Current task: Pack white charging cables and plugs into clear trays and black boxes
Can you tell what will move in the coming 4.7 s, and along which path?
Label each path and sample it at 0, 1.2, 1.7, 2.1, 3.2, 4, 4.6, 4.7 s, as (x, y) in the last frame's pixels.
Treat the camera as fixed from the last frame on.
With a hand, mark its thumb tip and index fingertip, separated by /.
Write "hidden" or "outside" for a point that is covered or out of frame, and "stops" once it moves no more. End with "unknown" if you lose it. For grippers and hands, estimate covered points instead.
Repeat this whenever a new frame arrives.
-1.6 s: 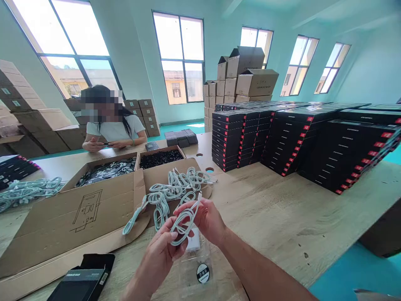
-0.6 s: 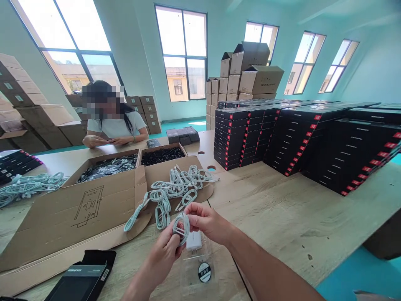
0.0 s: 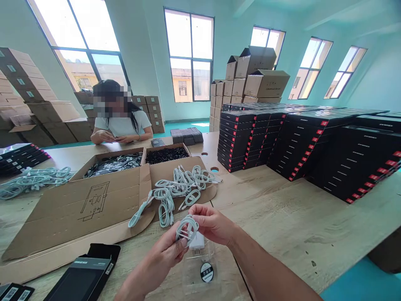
white coiled charging cable: (187, 229) (197, 225) (211, 206) (203, 211) (183, 225) (178, 229) stops
clear tray with white plug: (200, 259) (200, 259) (201, 250) (185, 205) (171, 212) (167, 216) (161, 217) (164, 218)
left hand: (192, 233)/(188, 241) (202, 228)/(201, 234) (186, 261)/(177, 263) (188, 218)/(177, 211) (181, 215)/(175, 211) (171, 218)/(166, 202) (167, 219)/(159, 200) (171, 220)/(164, 201)
right hand: (193, 217)/(191, 219) (199, 196)/(193, 210) (214, 184)/(210, 194) (214, 190)/(202, 194) (183, 212)/(180, 201) (185, 210)/(178, 207) (193, 203)/(191, 199) (191, 203)/(194, 198)

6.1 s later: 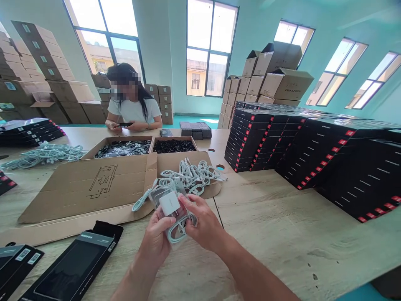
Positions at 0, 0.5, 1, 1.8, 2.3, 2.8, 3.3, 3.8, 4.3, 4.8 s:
white coiled charging cable: (179, 230) (179, 232) (178, 233) (179, 233) (191, 248) (189, 249) (163, 225) (176, 218) (164, 247) hidden
clear tray with white plug: (171, 212) (172, 214) (171, 215) (176, 216) (191, 230) (190, 229) (176, 209) (189, 205) (176, 226) (153, 232)
black retail box with window: (76, 264) (76, 264) (76, 264) (76, 264) (76, 264) (112, 271) (138, 275) (155, 267) (143, 282) (143, 283)
left hand: (179, 217)/(175, 193) (179, 217)/(175, 193) (172, 220)/(171, 193) (178, 221)/(180, 198) (164, 216)/(155, 201) unknown
right hand: (190, 225)/(179, 196) (189, 213)/(178, 198) (185, 214)/(179, 195) (187, 226)/(184, 214) (201, 196)/(193, 195) (202, 196)/(195, 195) (210, 195)/(202, 179) (218, 199)/(212, 182) (201, 213)/(192, 190) (164, 256)/(147, 233)

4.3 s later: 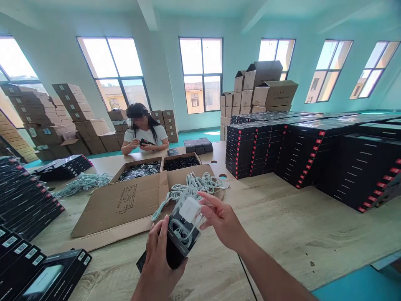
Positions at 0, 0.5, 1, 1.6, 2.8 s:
clear tray with white plug: (186, 218) (171, 224) (164, 258) (167, 259) (165, 253)
black retail box with window: (169, 249) (170, 250) (157, 259) (162, 259) (158, 266)
left hand: (178, 251)/(166, 217) (183, 251)/(154, 225) unknown
right hand: (201, 207)/(195, 194) (180, 238)/(168, 226) (177, 216)/(171, 218) (175, 247)/(175, 240) (176, 222)/(173, 220)

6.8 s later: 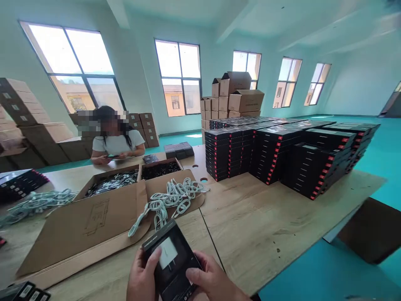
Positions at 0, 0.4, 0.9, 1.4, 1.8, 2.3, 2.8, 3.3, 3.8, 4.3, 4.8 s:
black retail box with window: (172, 263) (146, 271) (159, 264) (169, 258) (158, 264) outside stops
clear tray with white plug: (170, 259) hidden hidden hidden (166, 255) (178, 262) (182, 277) stops
white coiled charging cable: hidden hidden hidden hidden hidden (179, 209) (175, 211) (163, 265) (166, 267) (166, 264) (165, 268)
left hand: (150, 247)/(143, 234) (160, 270)/(140, 242) unknown
right hand: (181, 274)/(174, 261) (169, 273)/(160, 250) unknown

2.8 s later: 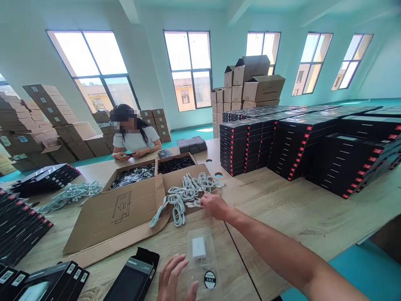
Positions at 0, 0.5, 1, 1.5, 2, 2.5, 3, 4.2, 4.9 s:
clear tray with white plug: (203, 260) (203, 260) (203, 260) (203, 260) (203, 260) (203, 260) (203, 260) (186, 238) (183, 243)
white coiled charging cable: (195, 202) (189, 253) (193, 256) (193, 252) (192, 256) (190, 254) (187, 251) (206, 244) (194, 257)
left hand: (187, 271)/(183, 257) (195, 247)/(195, 252) (197, 253)/(195, 250) (198, 261)/(196, 263) (200, 264)/(193, 271) (202, 257)/(195, 265) (190, 251)/(186, 249) (196, 260)/(186, 242) (192, 260)/(188, 240)
right hand: (202, 206)/(199, 208) (191, 242)/(190, 238) (203, 223)/(205, 227) (205, 221)/(206, 219) (200, 232)/(200, 237) (193, 240)/(195, 243) (193, 238)/(200, 221) (210, 222)/(198, 217) (193, 238)/(191, 220)

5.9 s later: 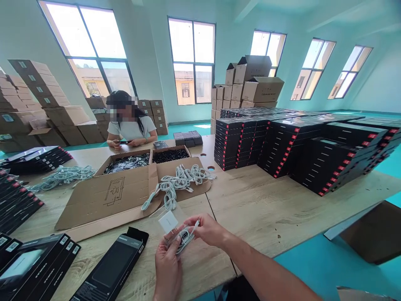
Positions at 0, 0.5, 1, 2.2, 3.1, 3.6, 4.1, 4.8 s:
clear tray with white plug: (173, 227) (174, 223) (168, 223) (171, 235) (170, 239) (170, 241) (168, 240) (170, 247)
white coiled charging cable: (184, 238) (182, 233) (177, 234) (181, 252) (178, 257) (179, 259) (175, 257) (177, 266)
left hand: (184, 234)/(182, 228) (186, 233)/(177, 224) (180, 234)/(171, 224) (179, 239)/(168, 219) (175, 245)/(167, 222) (172, 246)/(166, 223) (168, 245)/(164, 219) (170, 257)/(173, 234)
right hand: (183, 229)/(182, 233) (186, 226)/(180, 226) (188, 239)/(180, 240) (181, 223)/(176, 212) (183, 237)/(175, 223) (190, 235)/(175, 224) (183, 232)/(174, 220) (182, 257)/(181, 225)

